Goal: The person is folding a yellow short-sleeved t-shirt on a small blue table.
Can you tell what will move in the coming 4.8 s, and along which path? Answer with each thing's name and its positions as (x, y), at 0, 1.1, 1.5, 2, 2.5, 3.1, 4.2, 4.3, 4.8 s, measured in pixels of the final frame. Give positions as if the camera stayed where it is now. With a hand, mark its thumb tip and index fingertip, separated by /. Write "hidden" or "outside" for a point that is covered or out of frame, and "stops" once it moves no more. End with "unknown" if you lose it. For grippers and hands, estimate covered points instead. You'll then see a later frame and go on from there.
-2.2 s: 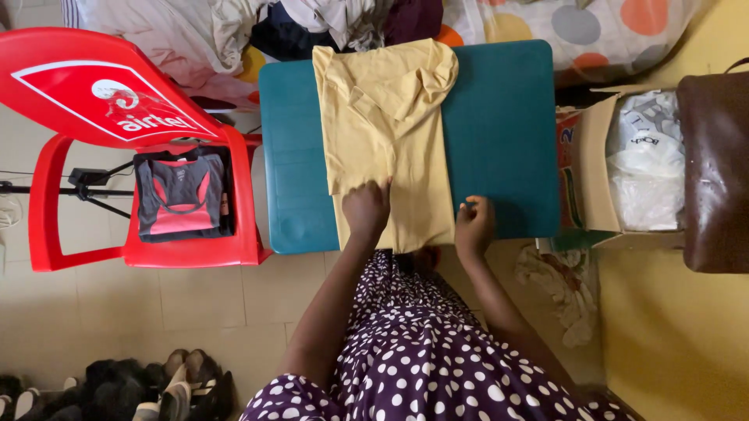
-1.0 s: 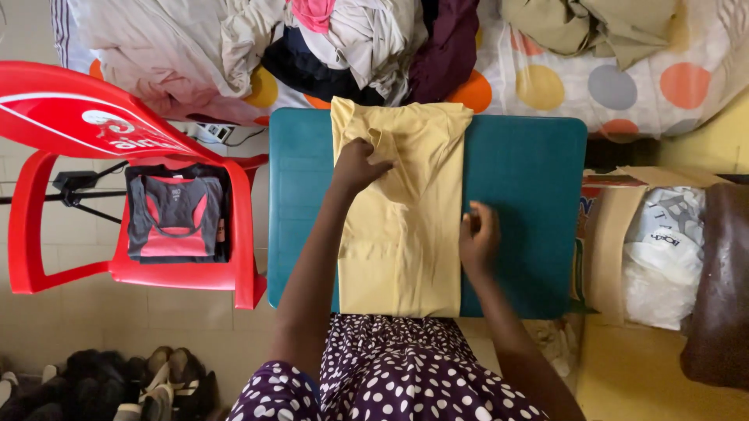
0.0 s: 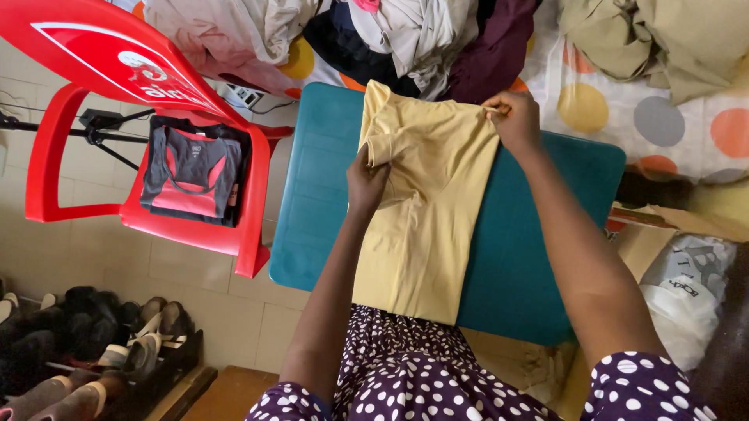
left hand: (388, 165)/(380, 141) (423, 217)/(418, 190) (425, 224)/(414, 203) (407, 210)/(397, 203) (396, 213)/(395, 198) (408, 247)/(416, 242) (479, 181)/(480, 163) (492, 170)/(487, 151) (469, 138)/(452, 129)
right hand: (487, 111)/(487, 105) (470, 202)/(479, 204) (471, 202)/(489, 178) (481, 177)/(479, 170) (463, 136)/(448, 127) (500, 236)/(507, 230) (468, 261)/(471, 257) (466, 259)/(469, 256) (461, 261)/(465, 261)

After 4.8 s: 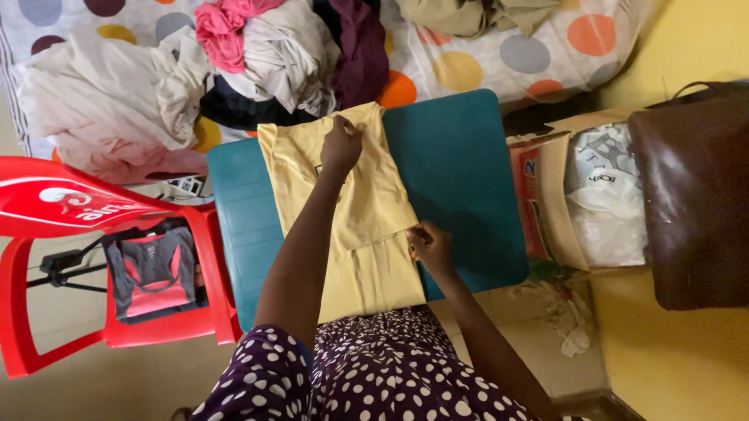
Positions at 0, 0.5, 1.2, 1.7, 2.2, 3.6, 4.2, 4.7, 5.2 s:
left hand: (361, 127)/(346, 128) (362, 197)/(349, 199) (332, 211)/(319, 214) (357, 222)/(340, 222) (341, 222)/(333, 230) (336, 250)/(333, 239) (388, 178)/(404, 155) (371, 124)/(377, 126) (371, 130)/(371, 111)
right hand: (406, 231)/(410, 231) (409, 226)/(410, 233) (406, 236)/(404, 241) (403, 241)/(407, 246) (409, 244)/(406, 245) (409, 237)/(396, 232) (397, 249)/(397, 226) stops

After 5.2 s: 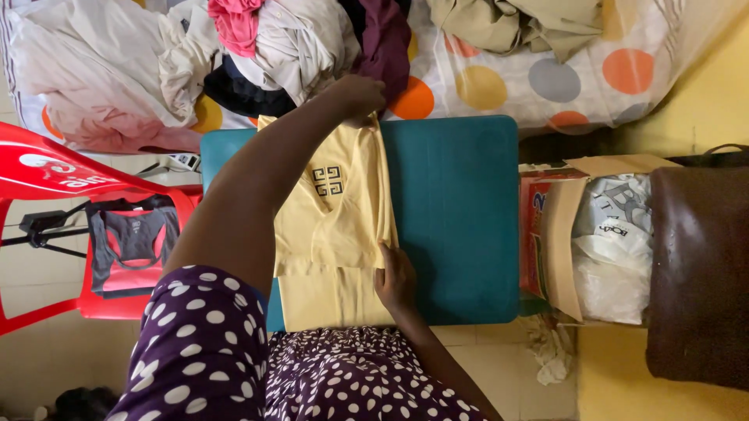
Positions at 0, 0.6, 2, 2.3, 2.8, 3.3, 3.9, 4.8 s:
left hand: (373, 132)/(376, 112) (379, 131)/(358, 128) (365, 169)/(356, 161) (379, 158)/(359, 153) (354, 145)/(349, 147) (365, 170)/(353, 169) (361, 165)/(349, 158) (335, 231)/(328, 228)
right hand: (382, 264)/(382, 239) (383, 265)/(381, 241) (387, 260)/(383, 238) (387, 259)/(385, 237) (387, 261)/(379, 235) (386, 260)/(378, 235) (389, 259)/(381, 235) (392, 255)/(396, 244)

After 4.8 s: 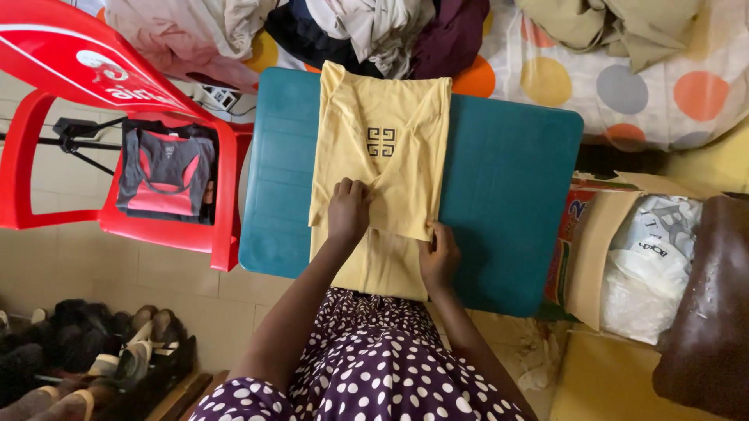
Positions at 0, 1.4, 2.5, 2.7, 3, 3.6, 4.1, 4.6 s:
left hand: (372, 196)/(366, 192) (395, 196)/(377, 165) (399, 194)/(392, 159) (397, 190)/(387, 155) (409, 197)/(385, 152) (403, 195)/(383, 154) stops
right hand: (422, 232)/(430, 222) (397, 189)/(431, 161) (401, 194)/(403, 163) (401, 177)/(406, 141) (401, 126)/(420, 85) (395, 150)/(410, 113) (395, 89)/(426, 55) (402, 170)/(406, 142)

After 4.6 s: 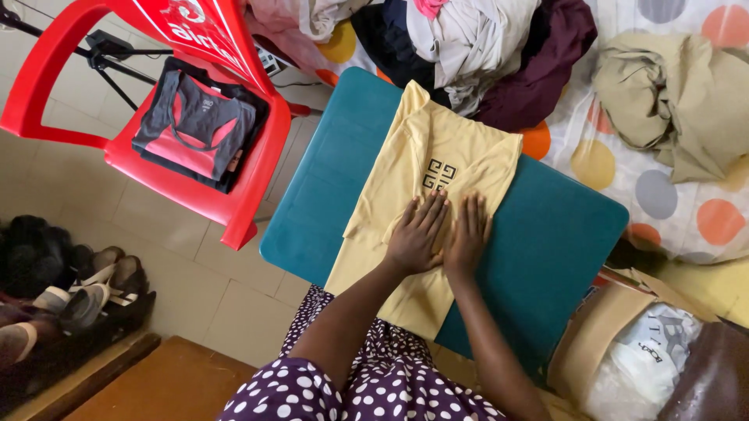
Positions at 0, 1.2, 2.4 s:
left hand: (448, 248)/(443, 200) (411, 273)/(387, 231) (331, 273)/(316, 265)
right hand: (453, 219)/(467, 195) (460, 175)/(499, 154) (451, 322)/(446, 320)

